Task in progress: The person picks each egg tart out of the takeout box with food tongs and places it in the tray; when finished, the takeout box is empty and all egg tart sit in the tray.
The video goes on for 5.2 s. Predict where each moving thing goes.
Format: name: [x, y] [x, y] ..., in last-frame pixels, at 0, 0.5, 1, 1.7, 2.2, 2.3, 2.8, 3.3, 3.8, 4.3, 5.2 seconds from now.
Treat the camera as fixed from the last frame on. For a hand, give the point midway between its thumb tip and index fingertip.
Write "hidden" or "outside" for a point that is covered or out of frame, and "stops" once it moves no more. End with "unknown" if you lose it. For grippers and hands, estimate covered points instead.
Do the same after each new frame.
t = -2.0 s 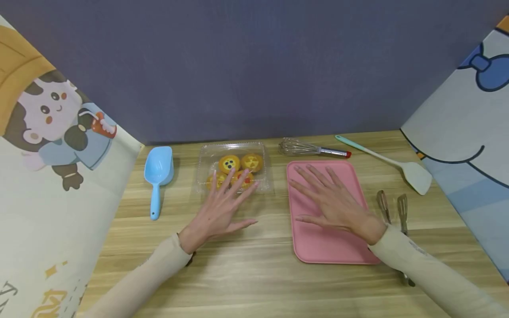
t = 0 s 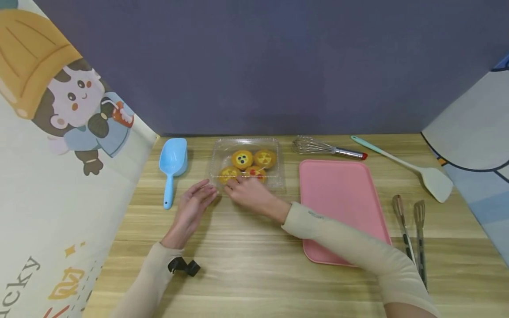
egg tart with red topping: [254, 175] [254, 175] [254, 175] [254, 175] [254, 175] [254, 175] [254, 175] [254, 175] [254, 175] [254, 175] [254, 188]
egg tart with yellow topping: [230, 176] [230, 176] [230, 176] [230, 176] [230, 176] [230, 176] [230, 176] [230, 176] [230, 176] [230, 176] [228, 190]
left hand: [209, 185] [209, 185] [210, 187] [212, 190] [212, 192] [212, 192] [213, 192] [212, 190] [210, 182] [209, 174] [206, 181]
right hand: [233, 188] [232, 189] [232, 189] [230, 188] [230, 189] [231, 189] [233, 188] [230, 183] [246, 181] [267, 174] [282, 168]

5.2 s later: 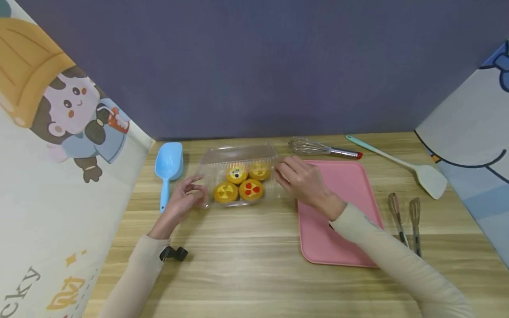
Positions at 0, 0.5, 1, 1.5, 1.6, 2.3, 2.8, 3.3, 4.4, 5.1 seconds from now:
clear plastic takeout box: [239, 176] [239, 182] [241, 183] [244, 190] [245, 190] [252, 179] stops
egg tart with red topping: [251, 190] [250, 206] [252, 212] [263, 201] stops
egg tart with yellow topping: [226, 193] [223, 208] [224, 216] [233, 209] stops
left hand: [204, 184] [202, 198] [202, 207] [203, 207] [203, 207] [212, 190] [215, 181] [215, 180] [214, 182] [214, 184]
right hand: [278, 169] [279, 152] [278, 155] [280, 169] [280, 169] [283, 156] [283, 156] [285, 156] [355, 169] [414, 194]

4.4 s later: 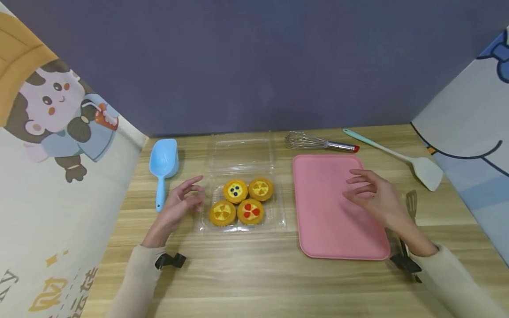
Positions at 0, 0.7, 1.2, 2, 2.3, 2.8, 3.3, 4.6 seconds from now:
metal food tongs: [406, 231] [406, 231] [407, 231] [407, 231] [407, 222] [396, 199] [366, 187] [295, 187]
right hand: [351, 184] [412, 214] [414, 225] [413, 224] [415, 220] [403, 206] [374, 196] [305, 195]

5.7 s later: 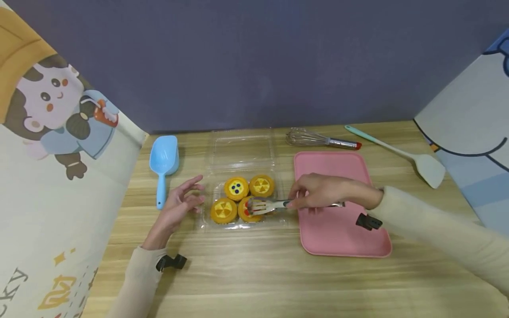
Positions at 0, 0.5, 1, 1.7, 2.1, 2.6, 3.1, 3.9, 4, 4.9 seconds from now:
metal food tongs: [293, 204] [289, 207] [290, 205] [294, 205] [297, 206] [298, 203] [319, 187] [354, 175] [353, 176] [362, 172]
egg tart with red topping: [251, 209] [251, 209] [247, 210] [247, 209] [247, 209] [245, 205] [262, 181] [306, 159] stops
right hand: [291, 207] [290, 207] [291, 205] [295, 205] [296, 205] [299, 204] [323, 186] [359, 174] [358, 175] [369, 171]

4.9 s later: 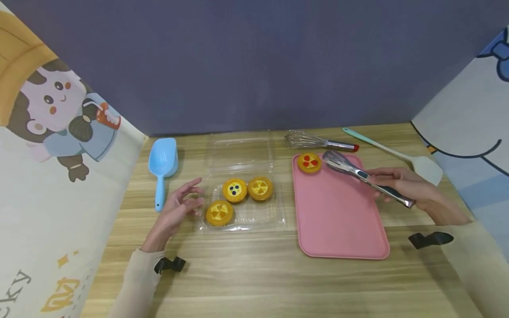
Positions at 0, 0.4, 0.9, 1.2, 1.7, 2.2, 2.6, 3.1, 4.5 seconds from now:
metal food tongs: [367, 178] [355, 177] [307, 198] [286, 206] [272, 211] [269, 211] [265, 210] [262, 211] [256, 212]
right hand: [373, 176] [362, 175] [312, 198] [289, 206] [274, 213] [271, 213] [268, 212] [265, 214] [258, 213]

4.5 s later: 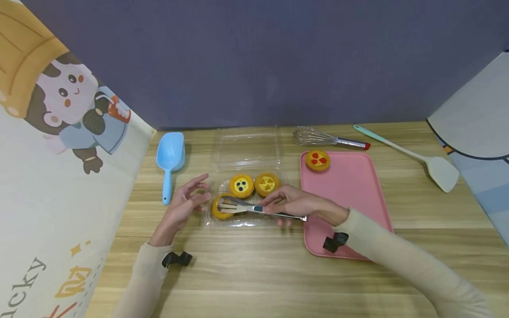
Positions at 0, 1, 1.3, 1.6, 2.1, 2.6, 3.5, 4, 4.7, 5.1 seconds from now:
metal food tongs: [262, 209] [289, 199] [306, 194] [329, 187] [372, 185] [382, 185] [392, 188] [393, 194] [330, 189] [300, 195]
egg tart with yellow topping: [224, 208] [244, 186] [263, 178] [286, 167] [334, 159] [347, 160] stops
right hand: [264, 210] [294, 200] [312, 194] [336, 189] [382, 186] [391, 185] [399, 186] [403, 192] [335, 190] [304, 196]

